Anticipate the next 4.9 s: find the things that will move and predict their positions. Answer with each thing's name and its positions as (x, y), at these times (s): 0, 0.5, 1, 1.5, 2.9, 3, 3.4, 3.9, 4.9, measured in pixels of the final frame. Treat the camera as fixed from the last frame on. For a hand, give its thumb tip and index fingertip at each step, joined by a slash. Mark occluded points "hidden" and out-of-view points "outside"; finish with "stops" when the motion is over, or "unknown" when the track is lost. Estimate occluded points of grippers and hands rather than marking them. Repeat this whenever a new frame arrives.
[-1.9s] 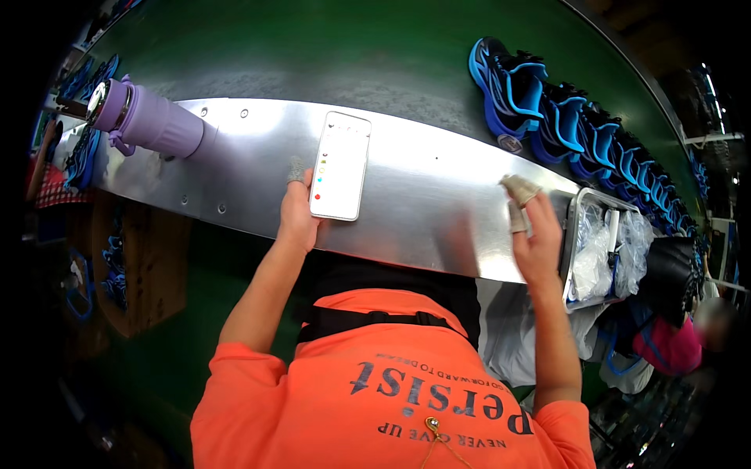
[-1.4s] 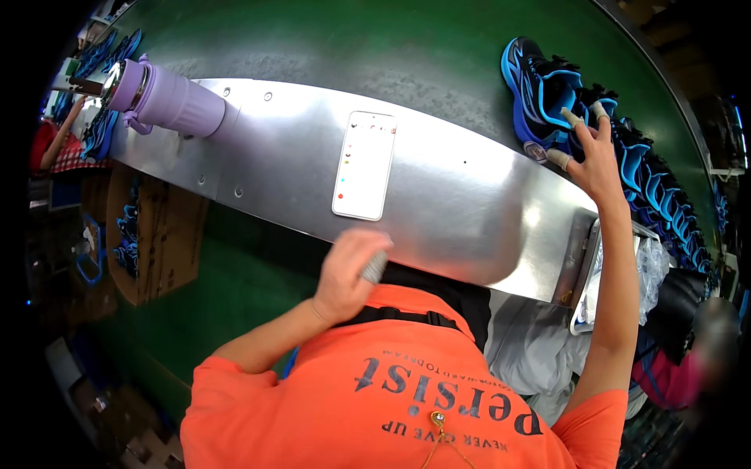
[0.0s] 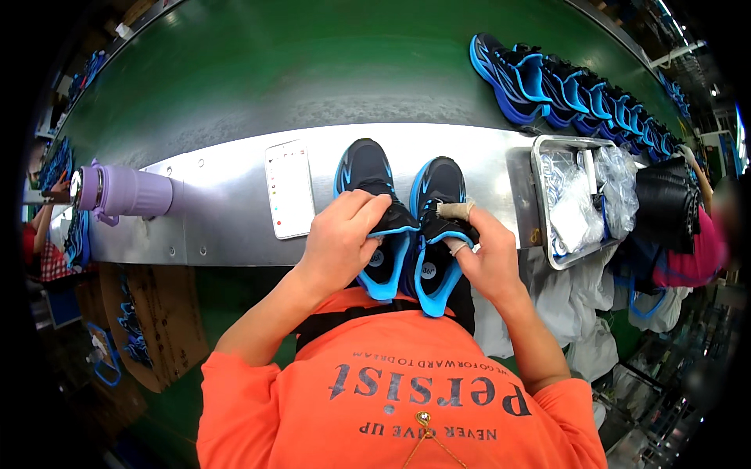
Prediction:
black and blue sneaker: (374, 213) (373, 214) (372, 217) (377, 217) (382, 213) (386, 211) (387, 210) (392, 206) (383, 210)
left hand: (367, 235)/(390, 199) (371, 257)/(389, 243) (384, 255)/(395, 239) (369, 258)/(397, 232) (384, 249)/(403, 216) (387, 237)/(406, 208) (390, 247)/(404, 209) (386, 247)/(394, 228) (386, 240)/(389, 205)
right hand: (447, 240)/(442, 209) (452, 262)/(437, 228) (435, 256)/(428, 237) (443, 268)/(428, 241) (441, 251)/(438, 222) (445, 253)/(438, 221) (443, 257)/(433, 220) (442, 257)/(433, 224) (452, 227)/(449, 206)

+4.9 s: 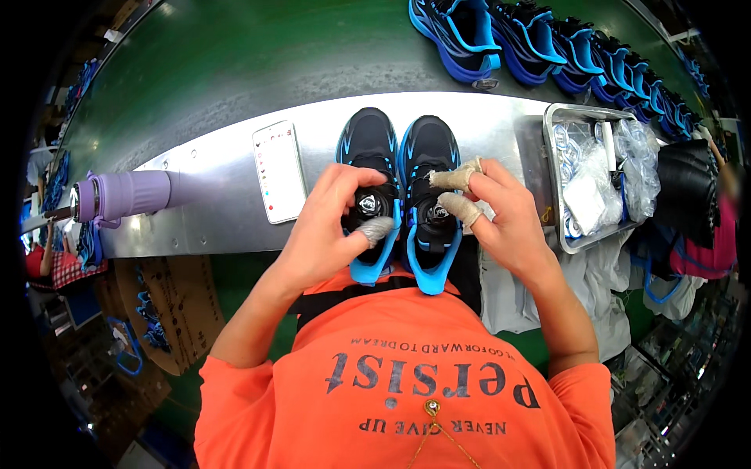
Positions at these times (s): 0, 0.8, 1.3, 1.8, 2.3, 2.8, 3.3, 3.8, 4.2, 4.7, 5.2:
left hand: (375, 223)/(376, 184) (380, 227)/(384, 186) (367, 227)/(382, 187) (369, 233)/(378, 181) (370, 229)/(392, 212) (376, 229)/(372, 199) (343, 199)/(350, 190) (365, 222)/(346, 205) (338, 242)/(343, 243) (354, 243)/(372, 234) (419, 260)/(431, 247)
right hand: (447, 209)/(442, 185) (453, 195)/(445, 180) (445, 194)/(441, 181) (424, 168)/(420, 157) (371, 156)/(362, 123) (374, 151)/(363, 121) (381, 223)/(372, 160) (375, 232)/(375, 171) (377, 231)/(351, 201) (369, 222)/(367, 198) (444, 236)/(425, 204)

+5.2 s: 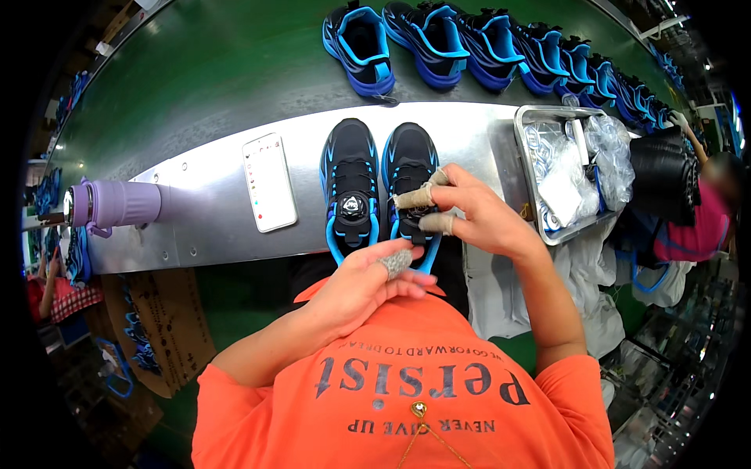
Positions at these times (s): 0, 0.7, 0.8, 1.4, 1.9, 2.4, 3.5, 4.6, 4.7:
black and blue sneaker: (351, 195) (324, 170) (262, 158) (191, 77) stops
black and blue sneaker: (412, 197) (384, 209) (328, 173) (241, 60) stops
black and blue sneaker: (360, 50) (360, 50) (360, 50) (339, 44) (363, 193) (370, 203) (368, 199) (378, 197) (379, 199)
black and blue sneaker: (427, 46) (427, 46) (427, 46) (406, 31) (431, 188) (428, 218) (425, 209) (448, 203) (448, 204)
left hand: (404, 253)/(415, 243) (361, 199)/(344, 214) (276, 156)/(272, 168) (362, 74)/(351, 66) (378, 288)/(370, 269) (380, 219)/(394, 187) (388, 230)/(401, 201) (385, 219)/(398, 190) (386, 221)/(401, 194)
right hand: (426, 230)/(406, 201) (466, 178)/(458, 160) (480, 162)/(472, 147) (433, 70)/(438, 58) (442, 284)/(433, 254) (442, 205)/(438, 176) (450, 240)/(438, 196) (446, 235)/(443, 207) (447, 233)/(442, 204)

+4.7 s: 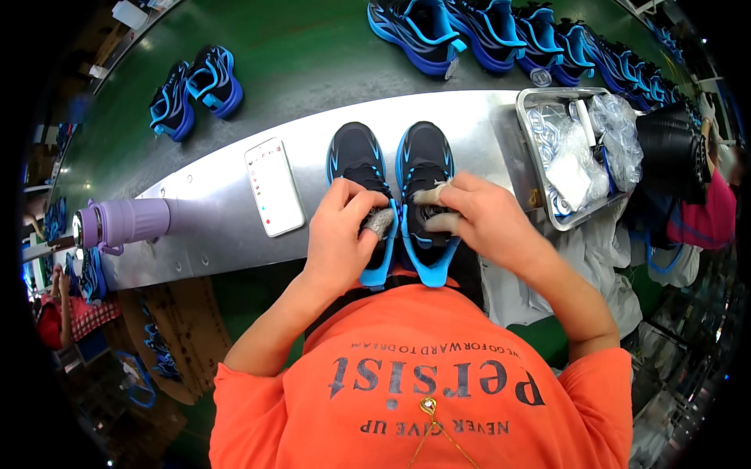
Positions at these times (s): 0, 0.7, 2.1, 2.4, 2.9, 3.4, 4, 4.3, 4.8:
black and blue sneaker: (361, 200) (367, 199) (375, 192) (375, 192) (375, 192) (381, 204) (377, 203) (377, 204) (379, 198)
black and blue sneaker: (427, 200) (429, 200) (433, 196) (435, 195) (435, 198) (444, 192) stops
left hand: (372, 222)/(384, 193) (368, 217)/(374, 180) (437, 242)/(445, 238) (440, 241)/(448, 237) (411, 230)/(406, 204) (385, 220)/(395, 182) (382, 219)/(394, 178) (388, 220)/(391, 184) (367, 241)/(378, 237)
right hand: (437, 229)/(429, 199) (432, 227)/(428, 203) (438, 224)/(428, 197) (439, 220)/(430, 198) (433, 217)/(430, 186) (354, 152)/(350, 120) (344, 144)/(341, 129) (344, 145)/(343, 132) (392, 209)/(369, 193)

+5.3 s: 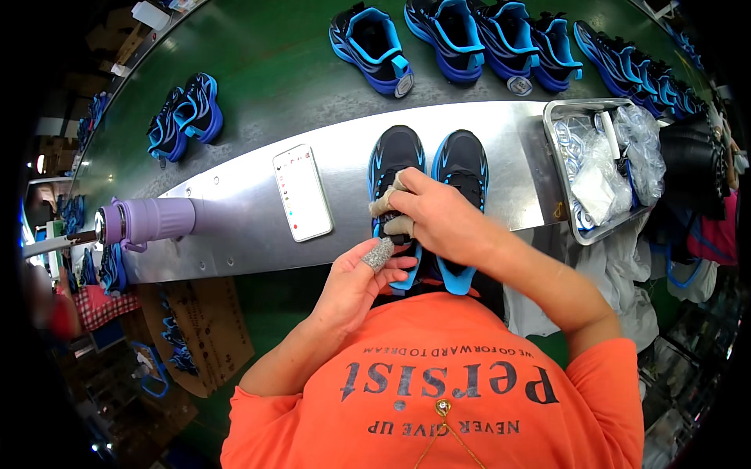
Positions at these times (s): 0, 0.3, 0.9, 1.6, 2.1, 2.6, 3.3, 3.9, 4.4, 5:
black and blue sneaker: (397, 209) (398, 206) (241, 81) (234, 96) stops
black and blue sneaker: (459, 209) (461, 211) (289, 69) stops
black and blue sneaker: (371, 49) (371, 49) (371, 49) (407, 185) (421, 202) (430, 200) (462, 200) (462, 198) (461, 195) (458, 192)
black and blue sneaker: (446, 38) (446, 38) (446, 38) (479, 183) (485, 210) (501, 210) (529, 218) (540, 212) (547, 210) (559, 204)
left hand: (382, 247)/(401, 245) (439, 285)/(443, 260) (305, 51)/(291, 54) (410, 282)/(406, 267) (405, 214)/(420, 177) (412, 249)/(443, 213) (430, 212)/(450, 202) (433, 212)/(451, 193) (431, 215)/(451, 185) (434, 211)/(440, 173)
right hand: (390, 227)/(383, 212) (400, 197)/(395, 175) (468, 71)/(470, 48) (488, 280)/(483, 245) (484, 216)/(477, 179) (479, 250)/(471, 217) (483, 237)/(482, 217) (492, 229)/(491, 211) (498, 228)/(495, 204) (507, 227)/(505, 209)

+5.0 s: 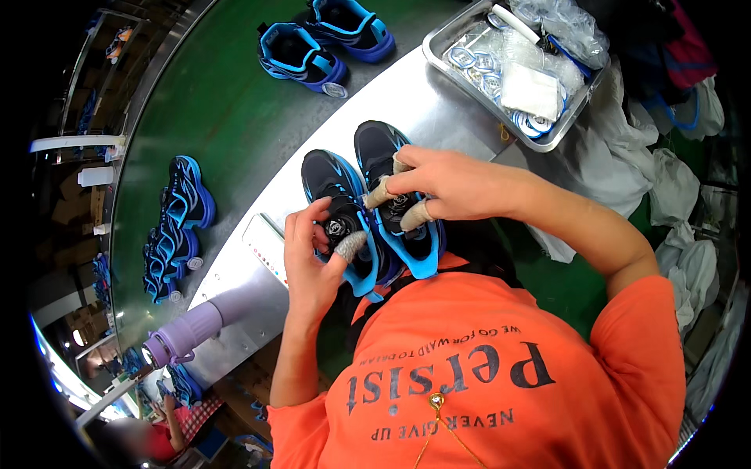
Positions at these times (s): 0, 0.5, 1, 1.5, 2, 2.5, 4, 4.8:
black and blue sneaker: (339, 220) (343, 219) (343, 217) (344, 214) (343, 212) (343, 212) (356, 208) (358, 201)
black and blue sneaker: (398, 197) (397, 196) (392, 193) (394, 191) (397, 190) (400, 187) (405, 177) (405, 177)
left hand: (343, 240)/(329, 204) (352, 241)/(338, 206) (345, 237)/(335, 200) (350, 239)/(338, 200) (382, 284)/(367, 248) (343, 260)/(337, 237) (361, 218)/(345, 214) (358, 223)/(355, 196)
right hand: (401, 225)/(393, 206) (402, 220)/(391, 199) (395, 194)/(376, 169) (396, 184)/(383, 173) (410, 189)/(389, 175) (410, 201)/(389, 180) (374, 229)/(346, 187) (382, 219)/(355, 183)

